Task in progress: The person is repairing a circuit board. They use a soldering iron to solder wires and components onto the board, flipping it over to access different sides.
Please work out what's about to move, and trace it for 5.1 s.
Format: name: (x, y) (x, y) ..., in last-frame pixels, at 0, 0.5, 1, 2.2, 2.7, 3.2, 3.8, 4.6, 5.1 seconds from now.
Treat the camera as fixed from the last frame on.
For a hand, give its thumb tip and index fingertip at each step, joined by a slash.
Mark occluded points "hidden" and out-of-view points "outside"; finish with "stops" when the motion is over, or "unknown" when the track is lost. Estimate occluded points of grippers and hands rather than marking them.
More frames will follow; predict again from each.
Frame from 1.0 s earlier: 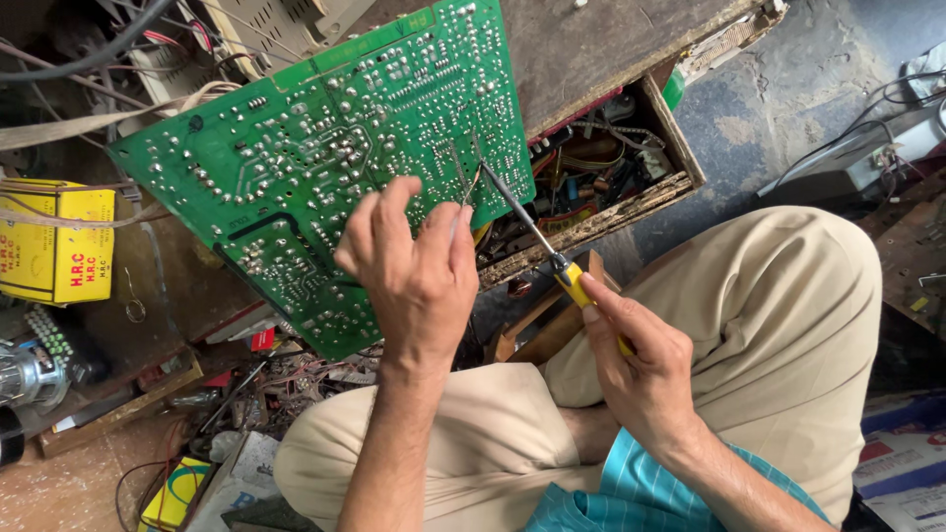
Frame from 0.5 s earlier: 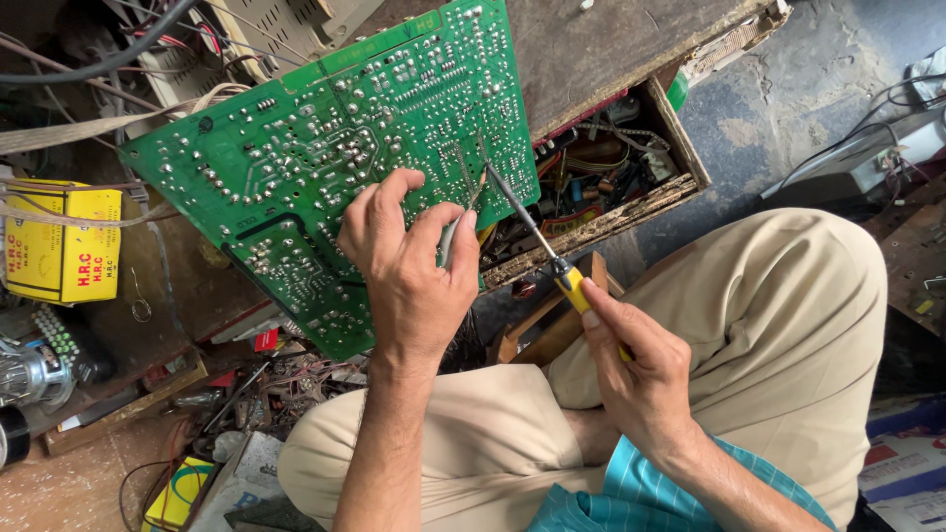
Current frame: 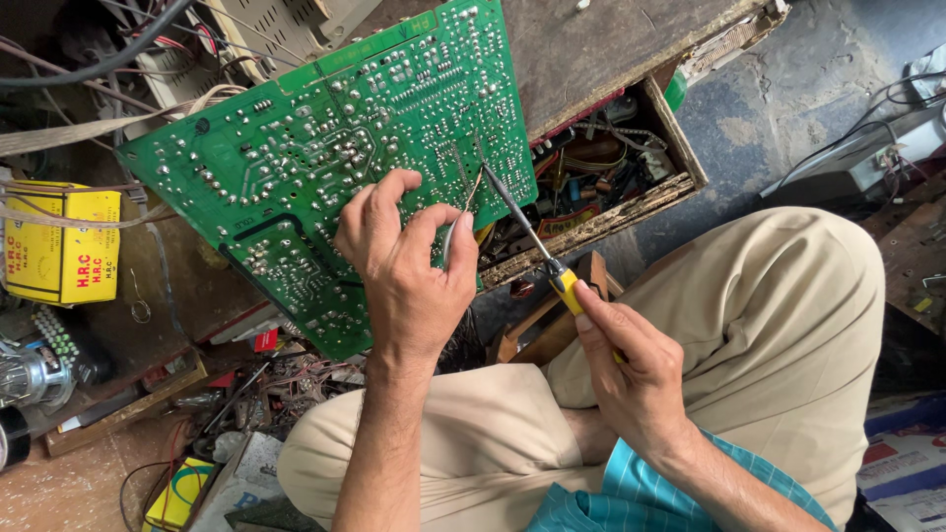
green and tan circuit board: (346, 170) (341, 173) (340, 173) (269, 238) (269, 238) (269, 238) (254, 226) (325, 280) (284, 278)
yellow-handled soldering iron: (560, 276) (560, 277) (557, 281) (667, 278) hidden hidden hidden hidden hidden
small white spool of solder wire: (446, 245) (445, 247) (445, 249) (96, 357) hidden hidden (1, 390) stops
left hand: (466, 221)/(453, 219) (465, 221)/(453, 219) (465, 223)/(453, 225) (54, 344)/(63, 354) unknown
right hand: (581, 321)/(577, 284) (582, 319)/(579, 284) (579, 322)/(574, 285) (632, 335)/(652, 279) (566, 223)/(569, 213) (588, 225)/(580, 230) (507, 206)/(504, 172) (529, 291)/(486, 290) (445, 339)/(402, 336)

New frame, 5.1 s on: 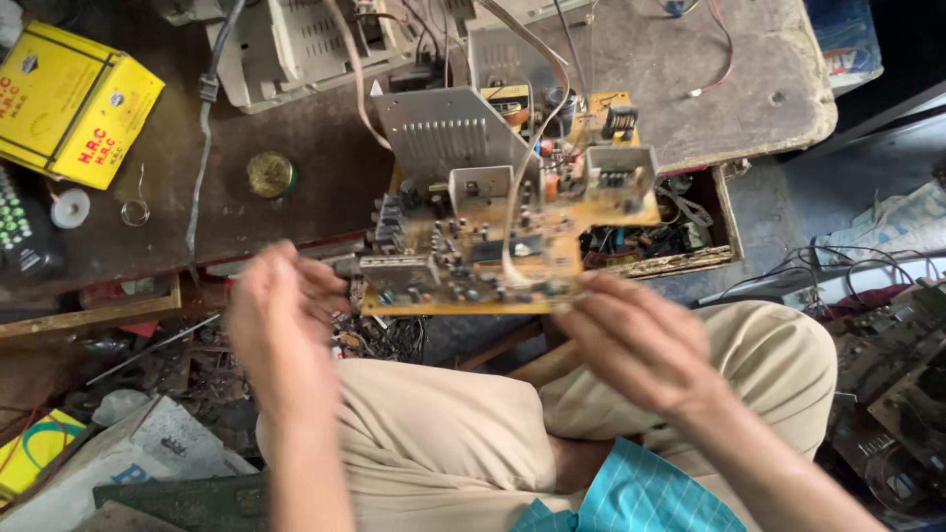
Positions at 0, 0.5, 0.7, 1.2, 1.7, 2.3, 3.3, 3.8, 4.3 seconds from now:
green and tan circuit board: (503, 207) (460, 189) (472, 199) (472, 199) (484, 184) (474, 182) (456, 190) (456, 190) (473, 197)
wooden drawer full of tools: (636, 233) (602, 227) (581, 270) (557, 287) stops
left hand: (300, 261)/(307, 237) (389, 274)/(372, 249) (380, 290)/(335, 259) (357, 252)/(370, 238) (433, 237)/(418, 220) (448, 243)/(431, 229) (471, 341)/(468, 327) (432, 306)/(448, 279) (419, 258)/(403, 250)
right hand: (581, 320)/(565, 303) (590, 275)/(588, 254) (606, 327)/(609, 313) (652, 316)/(632, 307) (509, 256)/(513, 242) (484, 255)/(487, 228) (640, 314)/(626, 297) (555, 366)/(560, 315) (580, 305)/(575, 306)

